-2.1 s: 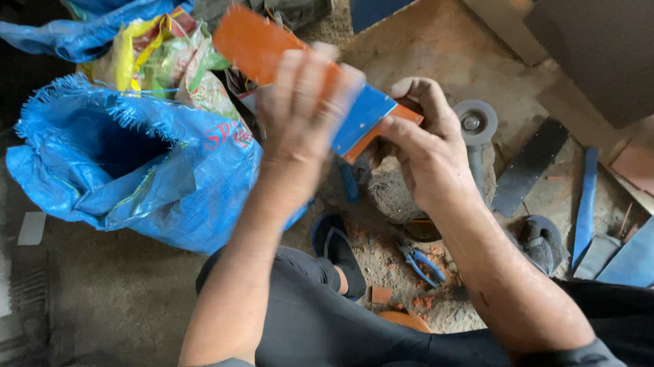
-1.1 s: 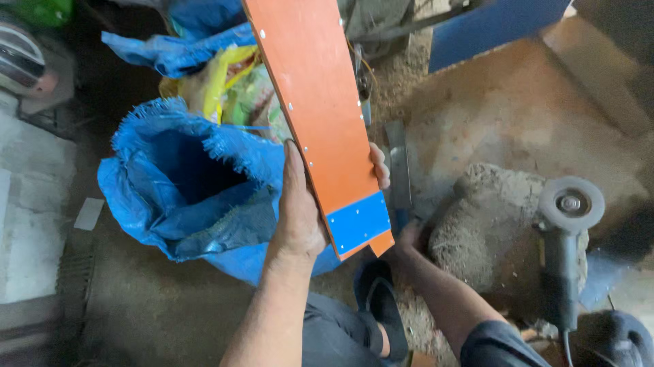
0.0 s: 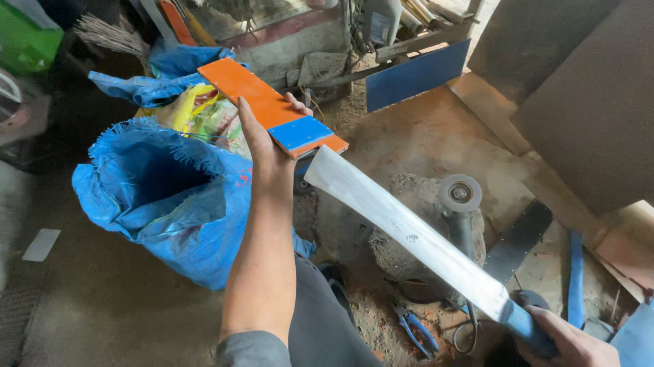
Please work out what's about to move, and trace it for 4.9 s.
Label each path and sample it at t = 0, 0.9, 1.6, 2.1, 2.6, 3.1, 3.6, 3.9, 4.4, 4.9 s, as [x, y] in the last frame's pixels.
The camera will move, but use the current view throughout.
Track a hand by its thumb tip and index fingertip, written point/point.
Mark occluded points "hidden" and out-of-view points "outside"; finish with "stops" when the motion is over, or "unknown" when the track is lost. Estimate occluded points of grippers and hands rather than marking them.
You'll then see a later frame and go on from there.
orange and black sheath with blue band: [268, 104] [267, 95] [322, 101] [339, 99] [342, 114] [335, 109] [381, 123] stops
machete with blue handle: [424, 245] [425, 250] [422, 239] [409, 224] [406, 251] [413, 235] [433, 247] [434, 248] [439, 249] [441, 249]
left hand: [235, 97]/[279, 93] [242, 92]/[282, 87] [294, 105]/[335, 99] [318, 116]/[367, 108] [296, 123]/[383, 108] [304, 123]/[362, 103] [376, 139]/[368, 107] [377, 143]/[369, 109] stops
right hand: [520, 340]/[529, 304] [522, 351]/[525, 309] [443, 314]/[462, 278] [389, 252]/[415, 222] [387, 269]/[419, 247] [393, 259]/[417, 230] [450, 252]/[411, 250] [452, 253]/[413, 254] [452, 255]/[415, 251] [432, 275]/[416, 250]

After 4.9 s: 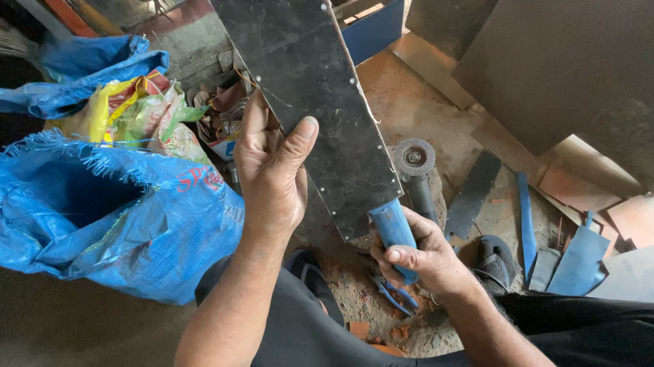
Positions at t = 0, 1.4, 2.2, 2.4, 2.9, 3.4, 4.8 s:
orange and black sheath with blue band: [307, 92] [253, 94] [250, 92] [248, 93] [300, 95] [301, 94] [298, 104]
machete with blue handle: [392, 230] [372, 232] [367, 234] [366, 227] [373, 222] [382, 230] [385, 235]
left hand: [310, 125]/[292, 83] [220, 103]/[282, 72] [220, 105]/[285, 69] [231, 105]/[282, 80] [306, 111]/[293, 77] [322, 122]/[270, 71] [316, 135]/[257, 85]
right hand: [394, 251]/[376, 226] [365, 245]/[389, 220] [357, 250]/[376, 220] [359, 248]/[375, 216] [361, 249]/[362, 223] [372, 256]/[363, 232] [376, 265]/[367, 247]

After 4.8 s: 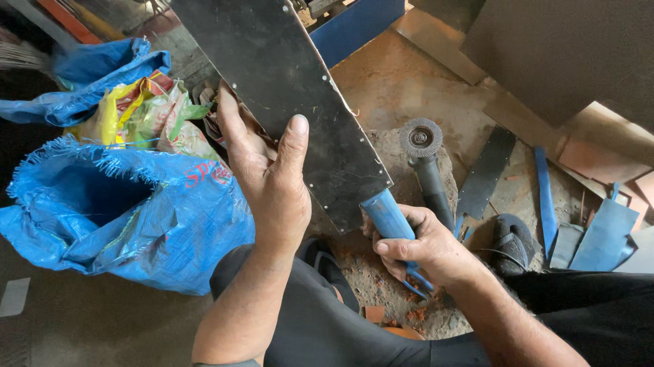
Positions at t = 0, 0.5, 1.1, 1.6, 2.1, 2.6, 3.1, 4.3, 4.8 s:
orange and black sheath with blue band: [281, 92] [274, 86] [254, 77] [251, 80] [215, 93] [206, 105] [210, 93] [256, 85] [269, 93]
machete with blue handle: [387, 218] [388, 219] [382, 223] [387, 224] [384, 226] [389, 227] [386, 222] [355, 210] [343, 200]
left hand: [302, 123]/[239, 77] [300, 118]/[244, 75] [276, 114]/[242, 75] [266, 112]/[259, 85] [235, 114]/[255, 81] [221, 140]/[257, 68] [238, 112]/[266, 75] [244, 87]/[283, 68] [271, 98]/[284, 104]
right hand: [380, 249]/[371, 231] [378, 249]/[367, 225] [370, 250]/[370, 236] [376, 249]/[377, 223] [378, 248]/[384, 215] [384, 239]/[392, 209] [377, 235]/[384, 207] [356, 225]/[364, 197] [353, 232]/[357, 218]

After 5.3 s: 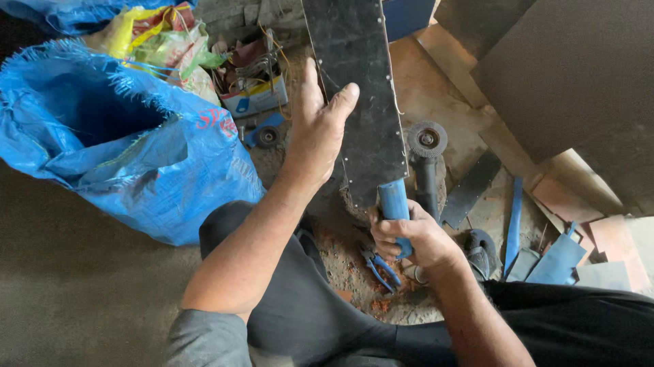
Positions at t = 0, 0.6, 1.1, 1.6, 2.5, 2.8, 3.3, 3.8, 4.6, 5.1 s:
orange and black sheath with blue band: [356, 87] [296, 83] [215, 39] [223, 23] [407, 125] [415, 182] [396, 182] [385, 191] [427, 208] [432, 226]
machete with blue handle: [394, 209] [343, 188] [357, 212] [320, 181] [332, 169] [342, 161] stops
angle grinder: [427, 175] [427, 175] [427, 175] [427, 175] [427, 175] [427, 175] [427, 175] [423, 193] [577, 111] [599, 131]
left hand: [353, 90]/[337, 51] [315, 79]/[306, 90] outside [227, 34]/[245, 8] [435, 228]/[441, 222] [435, 189]/[434, 131] [418, 202]/[388, 132] [380, 172]/[411, 151] [447, 240]/[434, 177] [441, 248]/[439, 189]
right hand: [384, 229]/[375, 222] [339, 212]/[353, 198] [384, 283]/[386, 275] [316, 229]/[325, 219] [495, 128]/[481, 118] [454, 159]/[449, 151] [437, 170]/[443, 171] [405, 210]/[413, 208] [519, 132]/[495, 126] [528, 145]/[481, 126]

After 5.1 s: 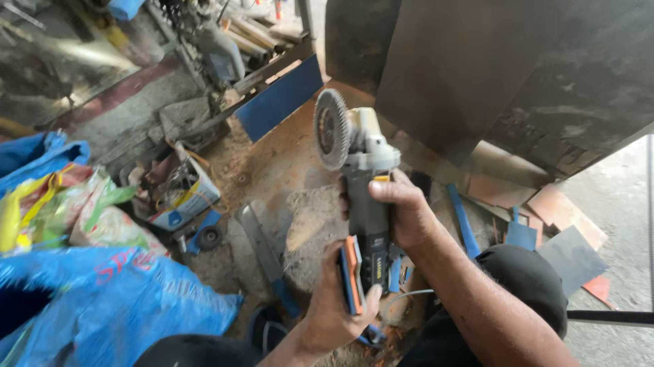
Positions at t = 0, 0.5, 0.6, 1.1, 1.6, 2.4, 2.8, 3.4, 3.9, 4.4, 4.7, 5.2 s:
orange and black sheath with blue band: [353, 275] [314, 242] [288, 228] [229, 232] [240, 244] [244, 248] [235, 222] [233, 214] [238, 220] [237, 222] [239, 224] [230, 232]
angle grinder: [366, 189] [392, 185] [388, 197] [360, 198] [335, 216] [333, 221] [375, 194] [342, 211] stops
left hand: [374, 290]/[342, 240] [326, 268]/[316, 214] [297, 250]/[283, 190] [239, 258]/[237, 209] [254, 262]/[251, 222] [258, 266]/[252, 222] [260, 261]/[234, 180] [258, 229]/[231, 193] [261, 224]/[237, 198] [265, 226]/[235, 203] [272, 229]/[236, 204] [263, 234]/[222, 210]
right hand: [373, 186]/[347, 173] [385, 173]/[398, 147] [377, 184]/[402, 147] [354, 250]/[380, 183] [340, 272]/[352, 199] [344, 278]/[346, 204] [346, 250]/[374, 189] [326, 272]/[340, 208] [322, 273]/[337, 208] [322, 272]/[337, 208] [324, 272]/[338, 209] [328, 269]/[344, 204]

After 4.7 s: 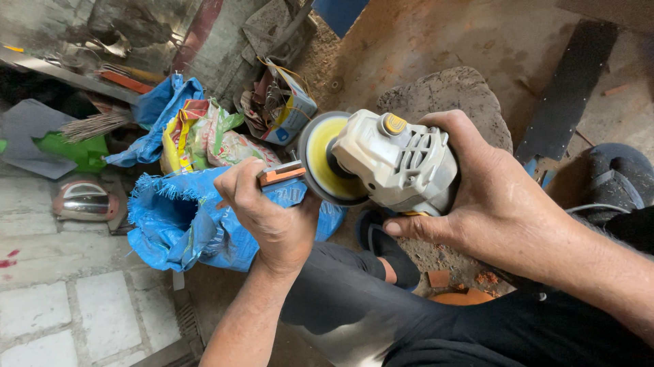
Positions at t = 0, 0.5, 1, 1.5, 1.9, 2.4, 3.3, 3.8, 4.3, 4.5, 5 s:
orange and black sheath with blue band: [281, 179] [277, 189] [278, 191] [281, 192] [278, 193] [286, 190] [277, 196] [276, 186] [251, 217] [257, 232] [278, 246]
angle grinder: [386, 163] [387, 158] [382, 163] [383, 163] [383, 165] [394, 160] [377, 180] [414, 142] [460, 115] [437, 146] [404, 174]
left hand: [331, 171]/[261, 163] [323, 177]/[252, 171] [331, 178]/[261, 173] [332, 180]/[262, 173] [332, 179]/[260, 175] [329, 179]/[261, 176] [323, 178]/[261, 181] [328, 180]/[240, 154] [279, 234]/[276, 123] [285, 249]/[303, 146] [313, 242]/[335, 159]
right hand: [389, 232]/[407, 135] [393, 229]/[415, 126] [389, 232]/[410, 130] [385, 229]/[411, 125] [392, 232]/[414, 131] [399, 224]/[427, 127] [392, 243]/[411, 144] [414, 200]/[447, 105] [449, 182]/[518, 63] [442, 210]/[495, 84] [432, 228]/[452, 120]

